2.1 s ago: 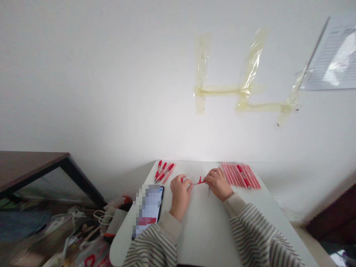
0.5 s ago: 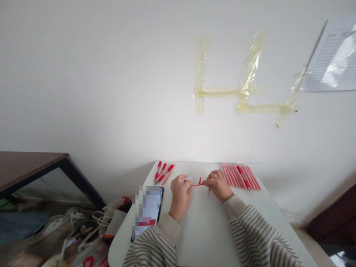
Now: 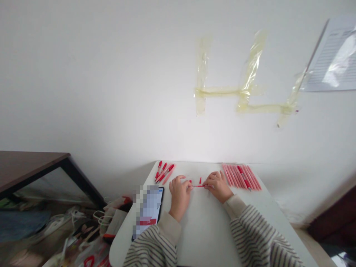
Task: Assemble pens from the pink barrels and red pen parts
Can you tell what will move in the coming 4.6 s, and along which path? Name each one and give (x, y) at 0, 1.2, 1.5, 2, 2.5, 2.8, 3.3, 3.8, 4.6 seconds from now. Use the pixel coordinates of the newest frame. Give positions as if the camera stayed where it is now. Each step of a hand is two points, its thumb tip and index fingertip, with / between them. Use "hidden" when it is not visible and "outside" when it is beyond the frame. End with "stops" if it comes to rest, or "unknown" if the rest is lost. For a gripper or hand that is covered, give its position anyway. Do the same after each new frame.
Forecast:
pen barrel with red grip: (190, 182) (197, 185) (193, 182) (192, 182) (194, 182) (196, 183) stops
thin red ink refill: (199, 186) (208, 176) (210, 175) (208, 178) (206, 179) (203, 181) stops
right hand: (205, 186)/(202, 186) (211, 177)/(209, 177) (214, 175)/(211, 175) (212, 177)/(210, 177) (212, 178)/(209, 178) (208, 180)/(205, 180) (205, 183)/(203, 180) (209, 179)/(208, 180) (207, 181)/(205, 182)

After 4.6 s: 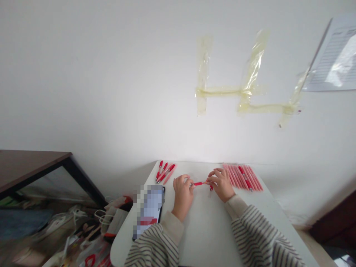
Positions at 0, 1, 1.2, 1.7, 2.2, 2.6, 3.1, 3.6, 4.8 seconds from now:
pen barrel with red grip: (197, 184) (190, 182) (185, 181) (185, 182) (186, 182) hidden hidden hidden (202, 181)
thin red ink refill: (204, 182) (195, 179) (188, 177) (187, 177) (188, 178) hidden hidden hidden hidden
left hand: (193, 186)/(194, 184) (190, 184)/(190, 183) (184, 183)/(183, 183) (183, 183)/(181, 183) (186, 184)/(185, 182) (202, 181)/(203, 181) (206, 181)/(206, 181) (205, 182)/(205, 182) (205, 180)/(204, 179)
right hand: (208, 181)/(206, 182) (212, 178)/(208, 172) (219, 177)/(213, 174) (221, 180)/(211, 178) (220, 179)/(211, 178) (217, 179)/(212, 179) (216, 178)/(213, 178) (216, 178)/(213, 177) (212, 178)/(208, 177)

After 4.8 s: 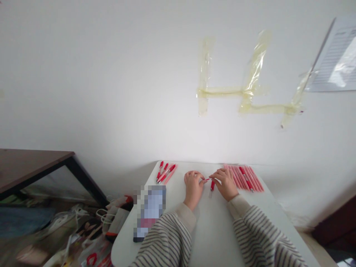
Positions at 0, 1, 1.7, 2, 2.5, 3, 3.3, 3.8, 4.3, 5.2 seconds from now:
red-capped clear pen top: (212, 187) (212, 187) (212, 187) (212, 187) (212, 186) (216, 178) stops
right hand: (212, 178)/(209, 178) (210, 179)/(209, 179) (211, 178)/(208, 175) (217, 174)/(212, 174) (214, 185)/(209, 185) (219, 176)/(216, 176) (220, 174)/(218, 174) (218, 175)/(216, 175) stops

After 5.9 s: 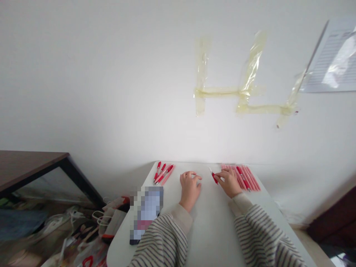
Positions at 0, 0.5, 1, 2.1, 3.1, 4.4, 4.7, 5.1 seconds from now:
small red pen plunger: hidden (194, 182) (195, 180) (196, 183) (200, 185) hidden hidden hidden
red-capped clear pen top: (214, 177) (213, 175) (213, 176) (212, 180) (208, 183) stops
left hand: (199, 184)/(202, 180) (189, 187)/(189, 184) (190, 185)/(191, 183) (191, 186)/(192, 184) (195, 187)/(196, 185) (195, 187)/(195, 183) stops
right hand: (215, 176)/(214, 178) (214, 175)/(214, 176) (214, 176)/(213, 176) (213, 179)/(210, 178) (209, 182)/(205, 180) (210, 180)/(205, 178) (209, 183)/(207, 179) (208, 182)/(206, 179)

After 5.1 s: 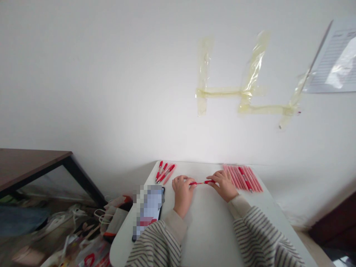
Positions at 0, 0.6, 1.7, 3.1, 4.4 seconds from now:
right hand: (208, 183)/(206, 179) (209, 181)/(208, 180) (210, 181)/(208, 178) (211, 181)/(209, 179) (213, 177)/(210, 173)

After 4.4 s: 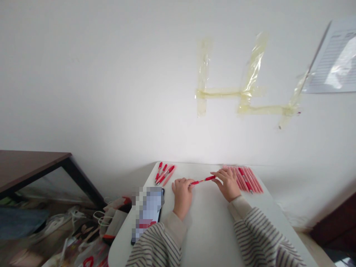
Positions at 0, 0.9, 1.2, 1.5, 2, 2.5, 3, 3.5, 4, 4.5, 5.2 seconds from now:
pen barrel with red grip: (195, 183) (195, 181) (197, 182) (200, 183) (216, 184) (215, 187) (215, 188) (215, 188) (215, 188) (215, 185) (242, 185)
red-capped clear pen top: (209, 179) (209, 173) (212, 174) (212, 175) (226, 173) (228, 173) (227, 173) (227, 173) (227, 174) (223, 171) (237, 166)
right hand: (213, 178)/(210, 174) (213, 175)/(216, 166) (212, 174)/(214, 171) (216, 173)/(216, 173) (229, 167)/(228, 167) (231, 167)/(230, 175) (230, 166)/(229, 174) (229, 167)/(230, 175) (231, 165)/(228, 173) (222, 172)/(222, 168) (236, 168)/(239, 169)

